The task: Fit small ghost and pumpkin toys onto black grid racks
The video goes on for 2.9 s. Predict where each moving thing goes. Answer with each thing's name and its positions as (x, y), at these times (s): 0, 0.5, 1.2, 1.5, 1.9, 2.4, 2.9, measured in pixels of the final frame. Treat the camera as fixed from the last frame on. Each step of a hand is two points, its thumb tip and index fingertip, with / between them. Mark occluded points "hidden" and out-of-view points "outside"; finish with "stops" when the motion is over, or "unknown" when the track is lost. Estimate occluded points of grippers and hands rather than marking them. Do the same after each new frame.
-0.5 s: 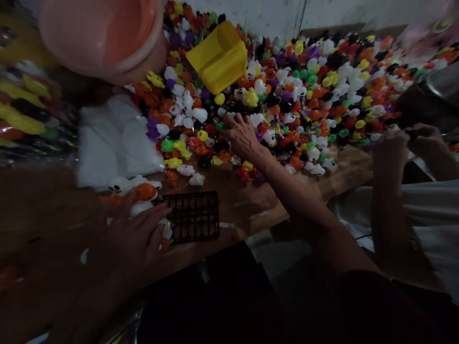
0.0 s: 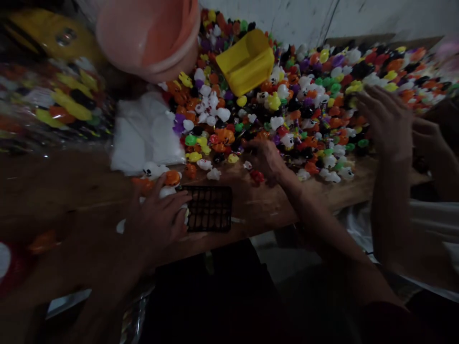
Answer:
orange pumpkin stick toy: hidden (216, 167) (185, 181) (187, 187) (189, 189) (193, 197) (186, 197)
left hand: (180, 205)/(190, 197) (181, 206)/(188, 193) (181, 213)/(183, 203) (181, 214)/(181, 204) (179, 218)/(186, 209) (180, 221)/(188, 206) (178, 215)/(161, 196)
right hand: (237, 151)/(241, 154) (217, 189)/(218, 186) (189, 199)/(185, 196) (190, 200)/(187, 200) (195, 199)/(190, 199) (197, 198)/(196, 201) (190, 198)/(191, 202)

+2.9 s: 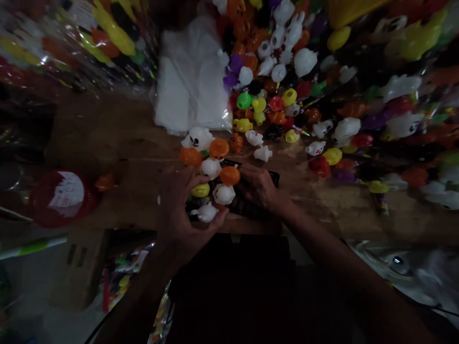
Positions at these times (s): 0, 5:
right hand: (234, 179)/(233, 183) (229, 199)/(209, 187)

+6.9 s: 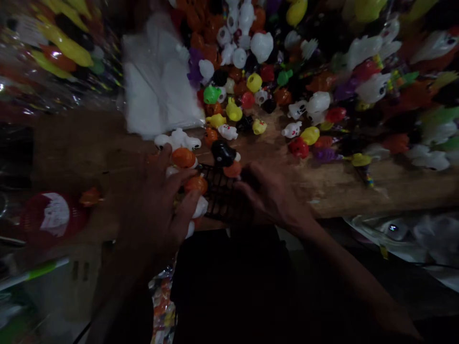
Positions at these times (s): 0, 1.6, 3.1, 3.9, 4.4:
black-hatted orange witch toy: (226, 158) (230, 158) (229, 177) (220, 190) (219, 180)
right hand: (239, 182)/(239, 180) (230, 178)/(227, 180) (229, 182)/(227, 185) (223, 180)/(211, 180) (223, 179)/(218, 183)

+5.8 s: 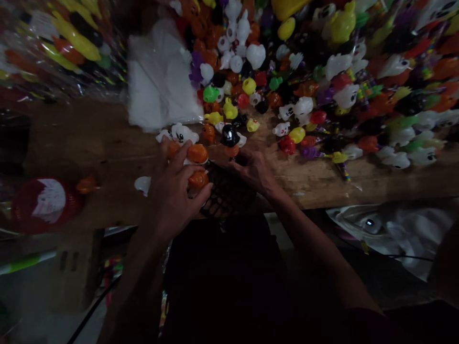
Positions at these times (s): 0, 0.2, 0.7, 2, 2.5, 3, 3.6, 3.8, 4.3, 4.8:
black-hatted orange witch toy: (230, 138) (231, 142) (224, 148) (222, 164) (222, 164) (222, 164) (222, 164) hidden hidden hidden
black-hatted red stick toy: hidden hidden hidden hidden hidden (288, 159) (248, 142) (216, 152) (194, 151) (197, 149)
right hand: (225, 162)/(227, 164) (231, 163)/(227, 162) (218, 168)/(217, 169) unknown

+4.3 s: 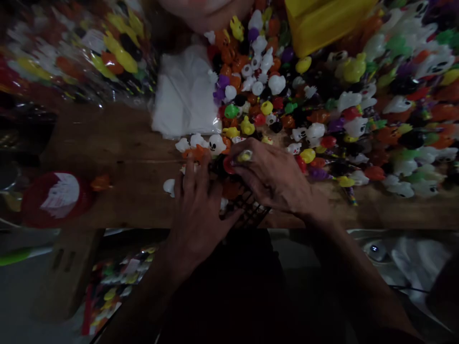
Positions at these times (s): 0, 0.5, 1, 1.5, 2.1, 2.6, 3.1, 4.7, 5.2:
black-hatted red stick toy: (227, 165) (228, 164) (231, 175) (232, 180) (231, 173) (230, 174) hidden (213, 185) (213, 185)
right hand: (237, 167)/(232, 160) (231, 166)/(229, 164) (231, 178)/(230, 174) (232, 182)/(227, 179) (228, 175)/(229, 175) (223, 174)/(225, 170) (222, 171)/(229, 177) (345, 198)/(341, 197) (310, 174)/(306, 169)

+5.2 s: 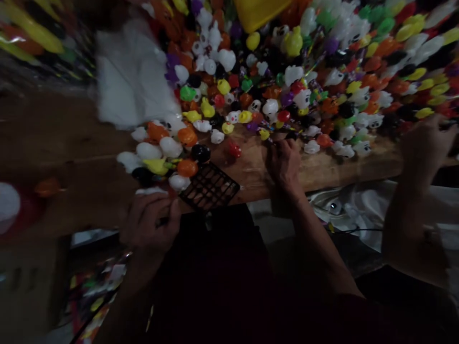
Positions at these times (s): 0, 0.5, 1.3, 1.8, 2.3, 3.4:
small red toy head: (233, 150) (233, 150) (230, 168) (228, 184) (209, 175) (208, 173)
left hand: (174, 207)/(172, 204) (171, 207)/(150, 193) (183, 189)/(177, 188) (174, 213)/(168, 217) (217, 172)/(217, 168) (216, 174)/(208, 169)
right hand: (274, 147)/(272, 144) (273, 145)/(268, 142) (228, 177)/(226, 159) (228, 190)/(226, 180) (247, 137)/(237, 137) (282, 141)/(275, 134)

